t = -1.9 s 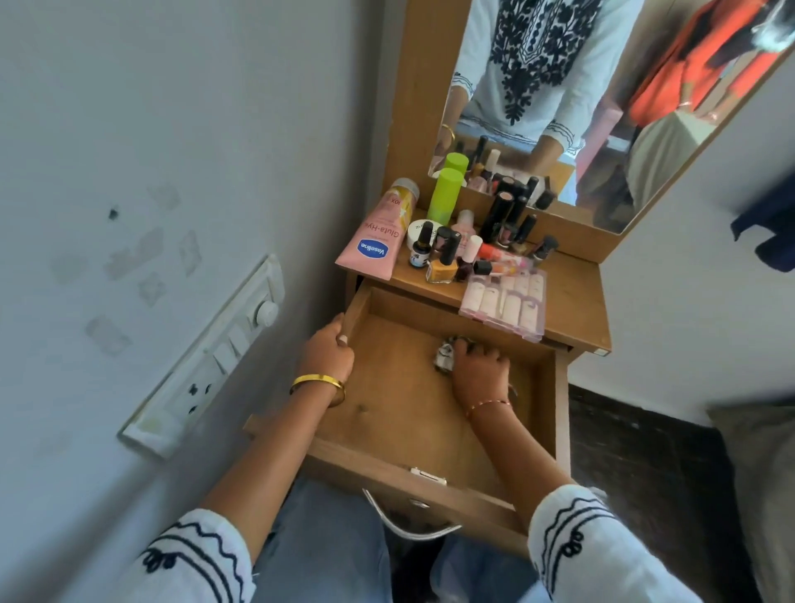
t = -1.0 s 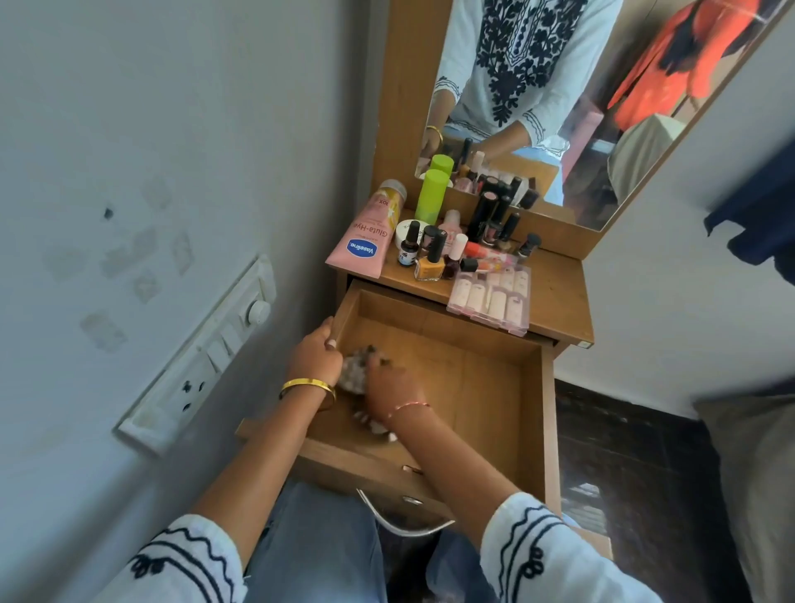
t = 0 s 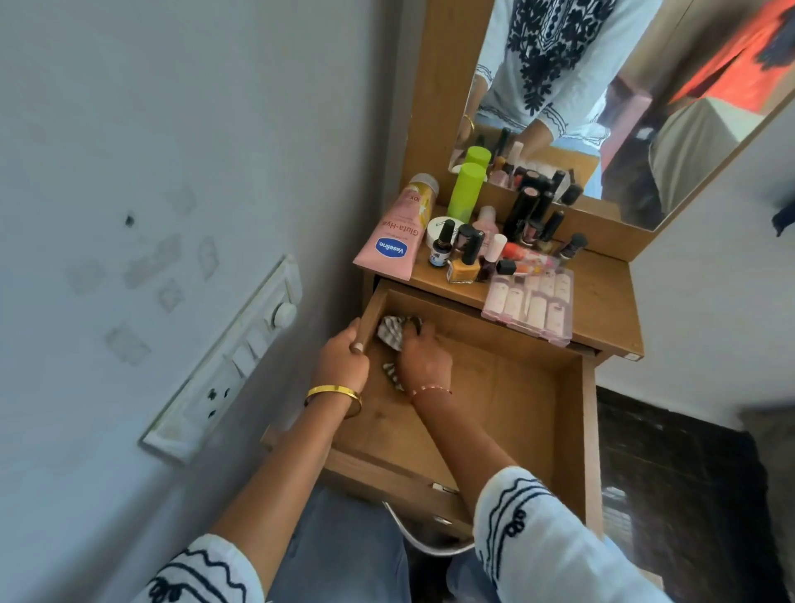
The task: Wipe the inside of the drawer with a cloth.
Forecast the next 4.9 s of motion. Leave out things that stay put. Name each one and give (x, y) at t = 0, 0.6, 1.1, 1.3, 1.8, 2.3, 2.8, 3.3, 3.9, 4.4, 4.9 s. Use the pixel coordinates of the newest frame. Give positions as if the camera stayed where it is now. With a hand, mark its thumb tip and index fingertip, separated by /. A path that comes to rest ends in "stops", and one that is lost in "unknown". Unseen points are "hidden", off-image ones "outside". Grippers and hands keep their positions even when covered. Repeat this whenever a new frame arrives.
checkered cloth: (393, 346) (393, 452) (480, 482) (506, 484) (508, 417) (462, 397) (464, 400) (463, 403) (465, 403) (517, 392) (632, 297)
left hand: (353, 340)/(353, 313) (350, 347)/(350, 318) (369, 355)/(374, 318) (388, 355)/(398, 323) (464, 386)/(470, 386) (471, 377)/(484, 389) (450, 366)/(468, 385) (442, 359)/(452, 372) (449, 376)/(452, 380) (489, 367)/(479, 350) (595, 293)/(587, 253)
right hand: (398, 348)/(408, 322) (377, 429)/(360, 425) (485, 481)/(485, 484) (503, 475)/(501, 482) (513, 392)/(501, 384) (485, 404)/(462, 385) (473, 393)/(484, 387) (475, 393)/(486, 389) (477, 396)/(484, 387) (537, 378)/(547, 370) (652, 286)/(650, 278)

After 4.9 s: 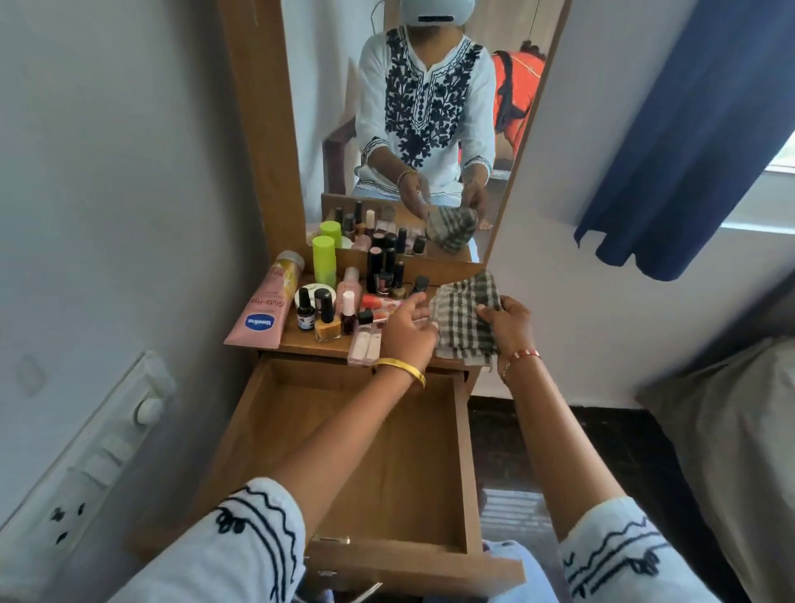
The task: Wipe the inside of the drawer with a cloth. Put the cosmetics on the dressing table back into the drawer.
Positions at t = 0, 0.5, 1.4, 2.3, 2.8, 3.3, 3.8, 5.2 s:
pink Vaseline lotion tube: (267, 302) (267, 302) (267, 302) (266, 296) (263, 298) (252, 336) (251, 375) (314, 503)
left hand: (432, 321)/(422, 290) (445, 336)/(455, 303) (414, 355)/(431, 328) (222, 354)/(218, 338) (225, 342)/(220, 332) (238, 349)/(245, 351) (260, 404)/(260, 388) (288, 483)/(293, 481)
right hand: (477, 305)/(476, 299) (477, 327)/(473, 303) (458, 319)/(450, 298) (260, 363)/(254, 335) (261, 358)/(255, 331) (267, 414)/(257, 385) (302, 384)/(305, 375) (340, 487)/(350, 479)

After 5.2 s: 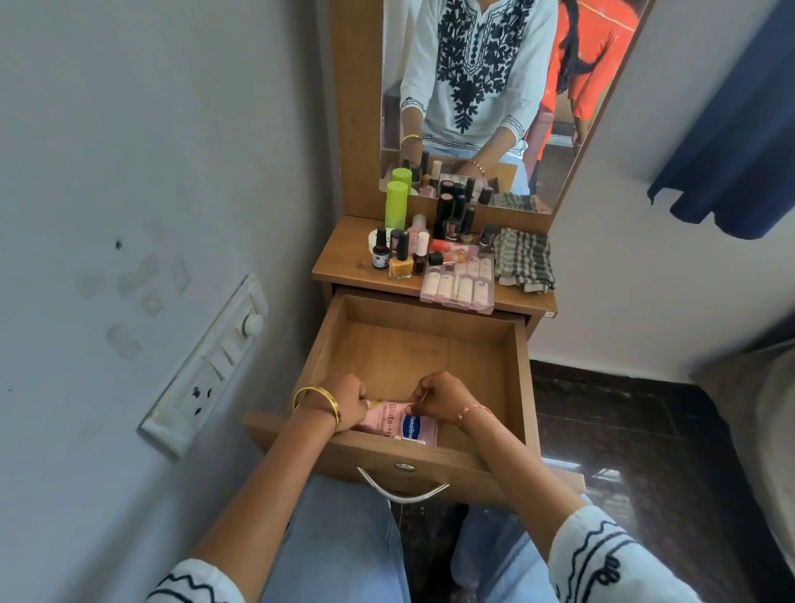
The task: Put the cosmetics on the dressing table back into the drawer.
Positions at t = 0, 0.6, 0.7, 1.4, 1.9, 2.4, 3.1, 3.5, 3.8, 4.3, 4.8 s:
orange nail polish with black cap: (401, 262) (401, 262) (401, 262) (401, 262) (401, 262) (400, 263) (402, 225) (401, 221) (409, 231) (423, 240) (423, 240)
grey nail polish with black cap: (487, 240) (487, 240) (487, 240) (487, 240) (487, 240) (487, 240) (487, 240) (487, 240) (487, 240) (485, 238) (489, 224)
left hand: (364, 399)/(365, 400) (368, 403)/(368, 395) (368, 402)/(369, 384) (361, 338)/(372, 330) (368, 241)/(365, 225) (381, 235)/(384, 224) (397, 213)/(391, 203) (408, 214)/(398, 203) (418, 227)/(410, 215) (431, 235)/(421, 223) (431, 235)/(419, 223)
right hand: (407, 408)/(414, 404) (415, 403)/(412, 392) (415, 405)/(412, 395) (397, 352)/(394, 348) (405, 232)/(407, 218) (403, 241)/(400, 232) (406, 192)/(412, 185) (446, 175)/(445, 180) (506, 205)/(497, 205) (492, 233)/(489, 222) (498, 214)/(505, 212)

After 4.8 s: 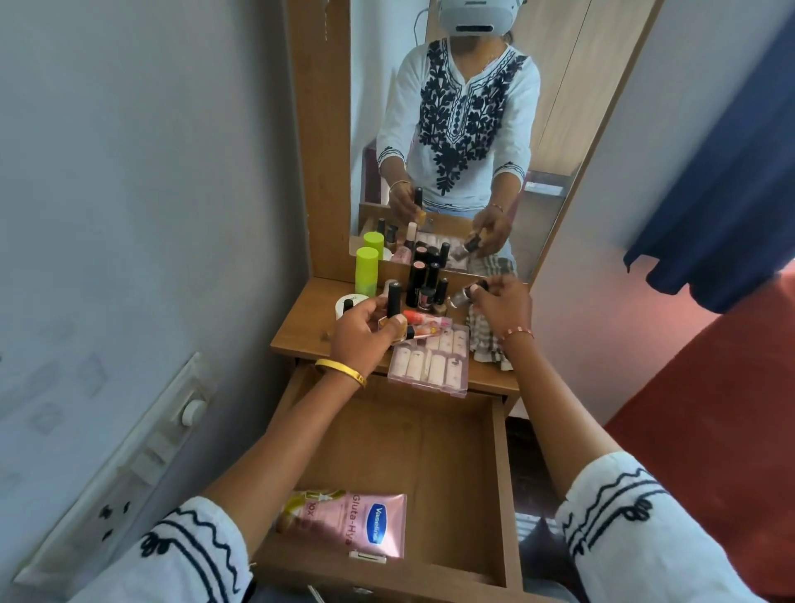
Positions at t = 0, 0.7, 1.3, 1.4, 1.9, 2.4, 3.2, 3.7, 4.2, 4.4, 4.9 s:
orange nail polish with black cap: (393, 315) (308, 391) (281, 400) (280, 401) (288, 402) (319, 402) (327, 398) (313, 394) (309, 387) (309, 388) (307, 395)
grey nail polish with black cap: (463, 296) (358, 392) (311, 407) (310, 405) (305, 416) (308, 413) (312, 409) (302, 418) (304, 414) (303, 414) (305, 420)
left hand: (399, 314)/(388, 298) (318, 388)/(311, 376) (288, 397)/(280, 386) (286, 397)/(279, 388) (299, 404)/(293, 386) (302, 407)/(297, 385) (315, 401)/(315, 389) (302, 411)/(305, 394) (302, 414)/(305, 389) (305, 415)/(306, 390) (301, 393)/(306, 379)
right hand: (472, 287)/(480, 285) (361, 382)/(369, 369) (313, 416)/(310, 396) (309, 415)/(307, 395) (313, 385)/(304, 369) (329, 387)/(332, 377) (334, 388)/(334, 374) (320, 387)/(323, 373) (311, 391)/(316, 378) (313, 393)/(316, 378) (342, 410)/(339, 395)

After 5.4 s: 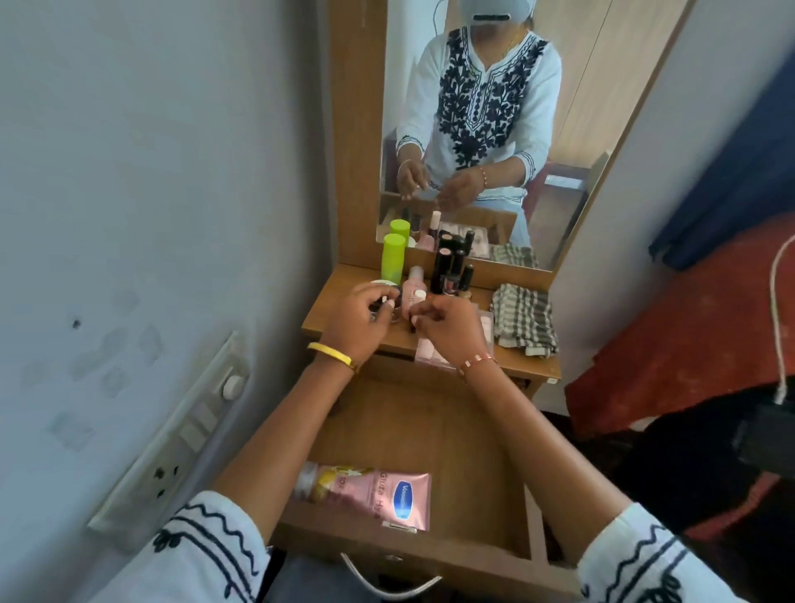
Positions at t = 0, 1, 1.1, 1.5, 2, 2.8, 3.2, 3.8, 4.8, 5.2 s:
pale gold nail polish with black cap: (463, 283) (486, 266) (479, 257) (448, 242) (411, 265) (321, 358) (314, 383) (323, 387) (340, 390) (364, 369)
brown nail polish with black cap: (451, 283) (451, 283) (451, 283) (451, 283) (453, 282) (390, 366) (359, 403) (344, 403) stops
left hand: (389, 300)/(394, 289) (448, 261)/(454, 247) (456, 256)/(457, 241) (458, 243)/(452, 235) (421, 262)/(407, 243) (326, 357)/(325, 344) (316, 382)/(316, 367) (326, 386)/(320, 370) (343, 391)/(342, 376) (308, 387)/(312, 368)
right hand: (416, 316)/(409, 309) (494, 254)/(493, 242) (488, 241)/(493, 228) (461, 226)/(462, 216) (452, 284)/(450, 270) (392, 349)/(397, 332) (361, 401)/(357, 383) (347, 403)/(340, 383) (348, 372)/(339, 358) (366, 359)/(364, 350)

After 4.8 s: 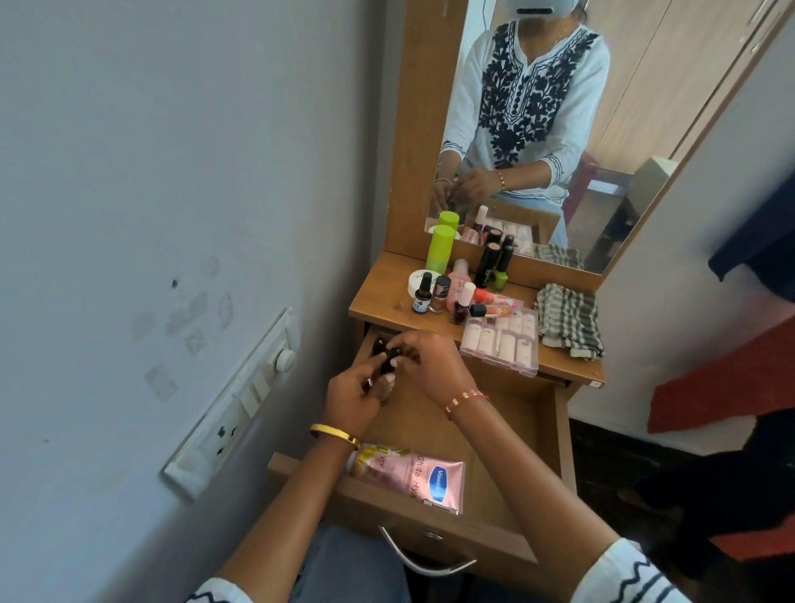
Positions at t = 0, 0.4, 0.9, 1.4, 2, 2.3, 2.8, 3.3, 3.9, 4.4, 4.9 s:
pale gold nail polish with black cap: (383, 373) (404, 355) (392, 357) (390, 357) hidden hidden hidden hidden hidden (392, 357) (392, 357)
green nail polish with black cap: (501, 275) (501, 275) (501, 275) (501, 275) (500, 274) (500, 273) (517, 262) (444, 276) (395, 312) (360, 362) (358, 376)
glittery pink nail polish with dark cap: (439, 295) (439, 295) (439, 295) (439, 295) (439, 295) hidden hidden hidden (441, 293) (447, 284) (408, 386)
left hand: (388, 373)/(386, 360) (353, 367)/(357, 349) (351, 370)/(357, 349) (352, 371)/(359, 351) (450, 303)/(460, 281) (469, 271)/(481, 250) (454, 289)/(470, 269) (446, 278)/(432, 258) (405, 307)/(394, 292) (368, 358)/(365, 347) (367, 371)/(358, 359)
right hand: (395, 355)/(386, 342) (410, 345)/(408, 337) (393, 352)/(394, 346) (394, 344)/(397, 341) (503, 269)/(498, 273) (517, 263)/(511, 239) (535, 251)/(527, 243) (462, 249)/(456, 233) (448, 286)/(441, 271) (459, 274)/(451, 261) (412, 382)/(409, 370)

